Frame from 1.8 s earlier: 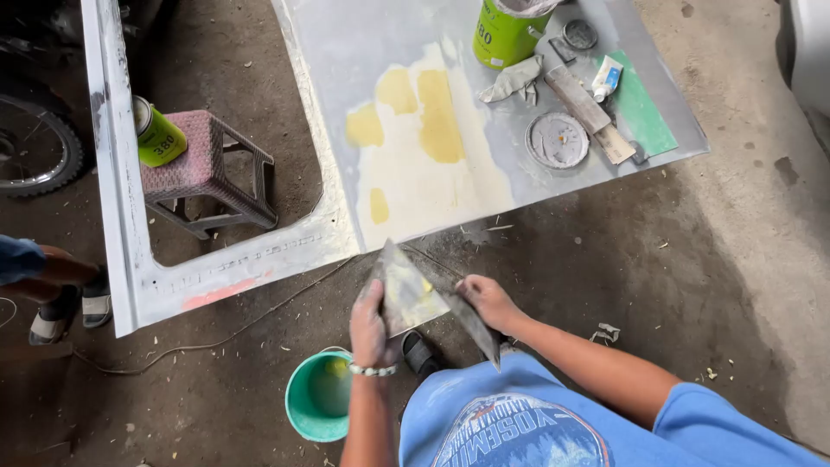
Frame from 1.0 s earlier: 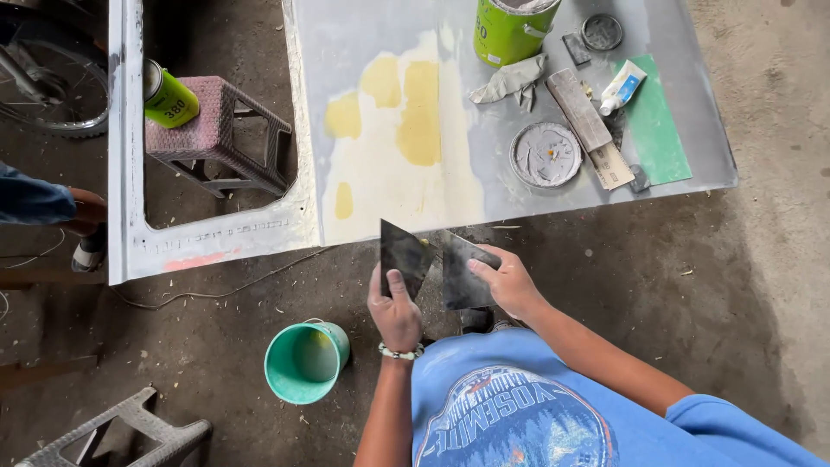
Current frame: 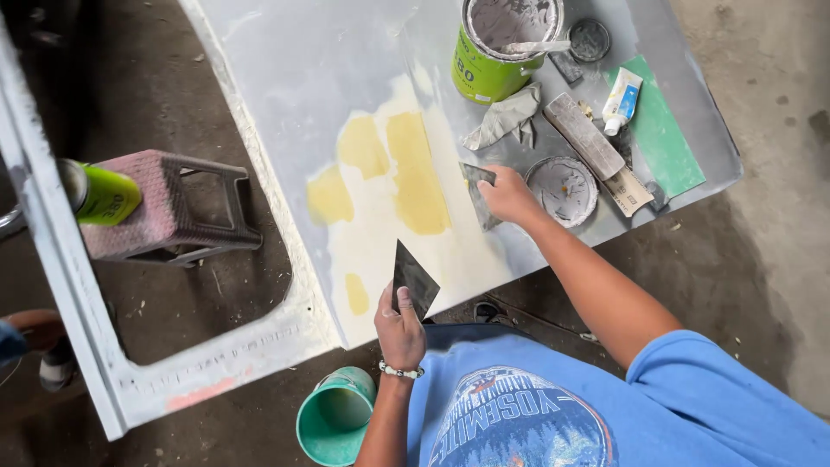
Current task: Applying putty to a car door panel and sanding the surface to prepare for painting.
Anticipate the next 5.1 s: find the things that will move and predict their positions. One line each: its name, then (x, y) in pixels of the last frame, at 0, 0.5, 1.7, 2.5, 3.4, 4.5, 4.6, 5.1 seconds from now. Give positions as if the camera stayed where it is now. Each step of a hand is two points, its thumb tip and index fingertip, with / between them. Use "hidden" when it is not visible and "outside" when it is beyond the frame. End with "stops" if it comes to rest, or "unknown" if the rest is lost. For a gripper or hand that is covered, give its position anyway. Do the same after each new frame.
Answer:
putty-smeared metal scraper blade: (414, 279) (375, 239) (377, 222) (407, 251) (396, 219) (365, 221) stops
gray metal scraper with dark grip: (480, 193) (459, 186) (452, 192) (474, 202) (473, 207) (470, 203) (469, 199) (467, 195)
left hand: (404, 288)/(403, 279) (361, 243)/(370, 237) (361, 223)/(374, 223) (389, 228)/(409, 224) (392, 229)/(392, 217) (356, 227)/(362, 220) stops
right hand: (480, 183)/(479, 175) (455, 202)/(462, 186) (452, 206)/(453, 192) (474, 164)/(466, 182) (473, 201)/(473, 188) (471, 215)/(472, 197) stops

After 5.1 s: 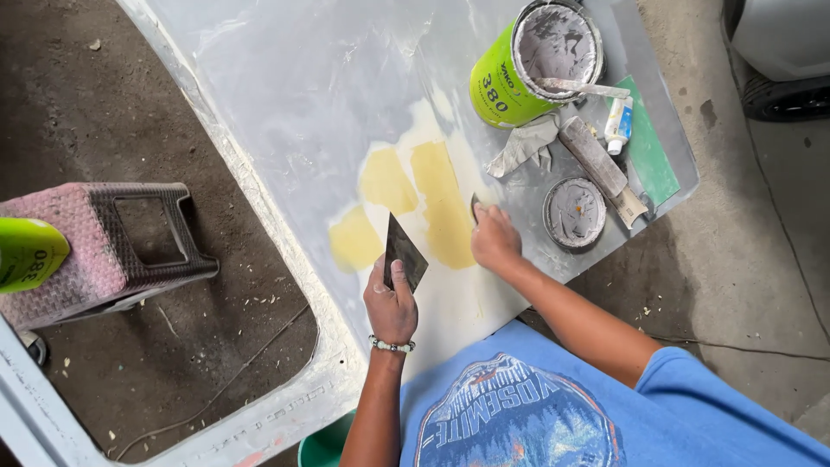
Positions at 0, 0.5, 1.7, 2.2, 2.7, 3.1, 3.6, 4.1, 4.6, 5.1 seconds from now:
putty-smeared metal scraper blade: (405, 254) (405, 258) (397, 252) (504, 322) (441, 304) (509, 341) (492, 345) (421, 320) (402, 300) (395, 295)
gray metal scraper with dark grip: (475, 208) (467, 220) (485, 281) (559, 233) (541, 327) (525, 348) (516, 281) (479, 240) (461, 254) (484, 259)
left hand: (395, 263)/(394, 252) (396, 264)/(397, 256) (370, 250)/(375, 237) (489, 294)/(507, 288) (422, 309)/(425, 309) (506, 356)/(498, 337) (492, 360)/(485, 341) (412, 325)/(414, 315) (391, 303)/(396, 294) (385, 299)/(388, 293)
right hand: (478, 228)/(478, 205) (471, 229)/(466, 211) (491, 277)/(478, 262) (585, 183)/(560, 207) (551, 322)/(542, 311) (532, 346)/(521, 325) (522, 276)/(513, 262) (486, 248)/(480, 235) (462, 276)/(466, 252) (490, 272)/(486, 258)

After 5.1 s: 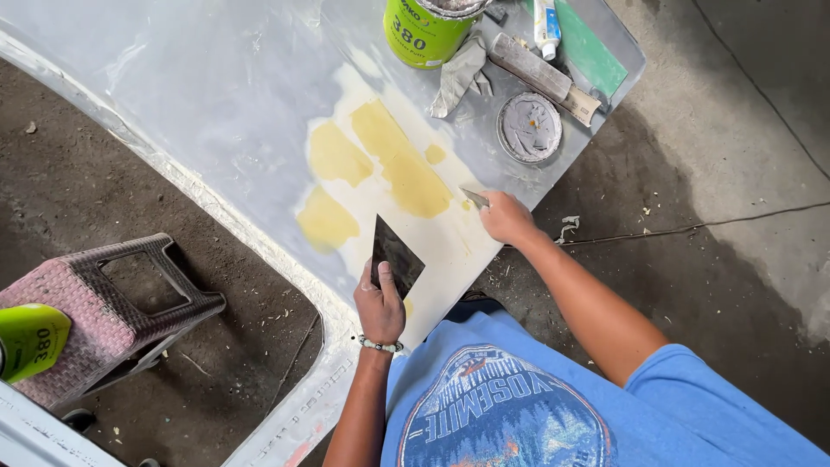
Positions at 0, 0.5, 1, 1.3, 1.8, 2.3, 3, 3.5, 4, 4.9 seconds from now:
putty-smeared metal scraper blade: (394, 257) (394, 257) (392, 236) (456, 275) (403, 251) (495, 265) (497, 272) (451, 275) (420, 260) (414, 253)
gray metal scraper with dark grip: (476, 198) (470, 204) (467, 277) (535, 204) (514, 252) (518, 272) (532, 223) (490, 189) (487, 191) (468, 202)
left hand: (385, 263)/(388, 258) (381, 260)/(383, 263) (370, 234)/(380, 229) (431, 254)/(448, 245) (378, 253)/(388, 252) (492, 276)/(486, 262) (503, 286)/(493, 274) (444, 279)/(443, 275) (411, 263)/(411, 260) (401, 255)/(404, 257)
right hand: (485, 209)/(477, 198) (478, 214)/(470, 203) (474, 275)/(463, 269) (547, 165)/(520, 172) (521, 244)/(515, 238) (522, 261)/(511, 247) (538, 211)/(527, 197) (499, 201)/(487, 185) (496, 203)/(489, 188) (474, 209)/(462, 196)

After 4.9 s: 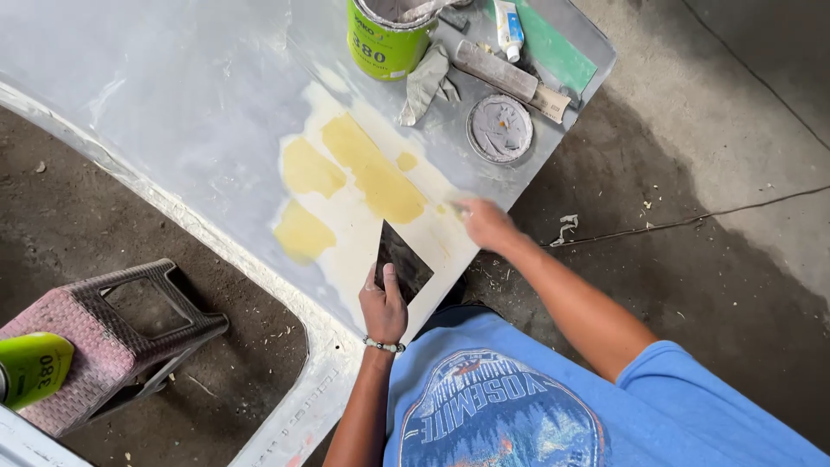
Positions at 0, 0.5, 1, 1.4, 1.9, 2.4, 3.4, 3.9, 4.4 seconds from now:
putty-smeared metal scraper blade: (402, 262) (393, 263) (392, 268) (393, 266) (388, 264) (391, 260) (448, 281) (452, 276) (458, 291)
gray metal scraper with dark grip: (458, 208) (440, 223) (451, 197) (442, 208) (453, 199) (447, 198) (482, 270) (495, 287) (501, 224)
left hand: (389, 264)/(394, 266) (381, 264)/(383, 263) (379, 269)/(384, 270) (379, 267)/(385, 270) (374, 267)/(385, 271) (375, 262)/(386, 268) (420, 272)/(437, 262) (446, 290)/(446, 284) (462, 307)/(457, 296)
right hand: (464, 215)/(452, 203) (451, 228)/(435, 217) (459, 204)/(451, 193) (447, 223)/(443, 207) (460, 209)/(454, 198) (457, 208)/(449, 194) (477, 233)/(482, 234) (502, 284)/(494, 269) (506, 219)/(501, 206)

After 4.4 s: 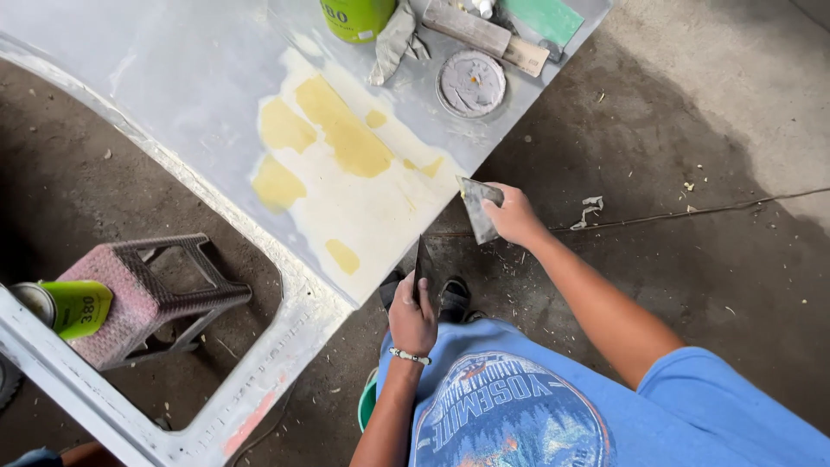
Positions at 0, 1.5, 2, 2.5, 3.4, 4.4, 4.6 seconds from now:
putty-smeared metal scraper blade: (419, 266) (373, 253) (376, 253) (375, 252) (371, 252) (361, 237) (374, 249)
gray metal scraper with dark grip: (480, 208) (469, 196) (454, 208) (449, 217) (443, 219) (428, 286) (455, 247)
left hand: (421, 281)/(420, 271) (360, 255)/(368, 257) (363, 253)/(372, 256) (364, 252)/(369, 251) (359, 253)/(367, 251) (336, 236)/(350, 234) (348, 237)/(364, 234)
right hand: (483, 202)/(480, 189) (476, 206)/(466, 195) (464, 223)/(460, 212) (459, 232)/(446, 210) (457, 231)/(449, 219) (431, 284)/(426, 271) (468, 231)/(469, 219)

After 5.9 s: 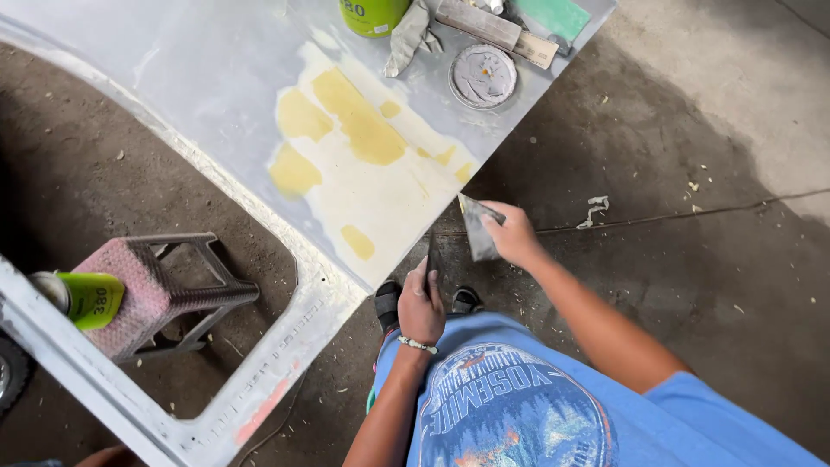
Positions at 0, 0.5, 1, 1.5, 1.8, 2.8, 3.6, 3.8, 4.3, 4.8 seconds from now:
putty-smeared metal scraper blade: (429, 259) (376, 255) (372, 255) (371, 253) (371, 253) (362, 232) (352, 252) stops
gray metal scraper with dark grip: (480, 226) (456, 187) (449, 211) (445, 220) (454, 200) (425, 270) (432, 223) (430, 229) (406, 255) (422, 238)
left hand: (432, 273)/(428, 256) (367, 261)/(373, 254) (363, 259)/(370, 253) (361, 257)/(370, 251) (360, 257)/(367, 251) (346, 240)/(348, 229) (340, 258)/(345, 248) stops
right hand: (484, 218)/(479, 205) (466, 199)/(459, 188) (458, 227)/(450, 208) (455, 238)/(442, 217) (469, 215)/(455, 197) (427, 259)/(427, 243) (443, 243)/(436, 223) (441, 248)/(430, 226) (417, 276)/(408, 253) (432, 257)/(425, 236)

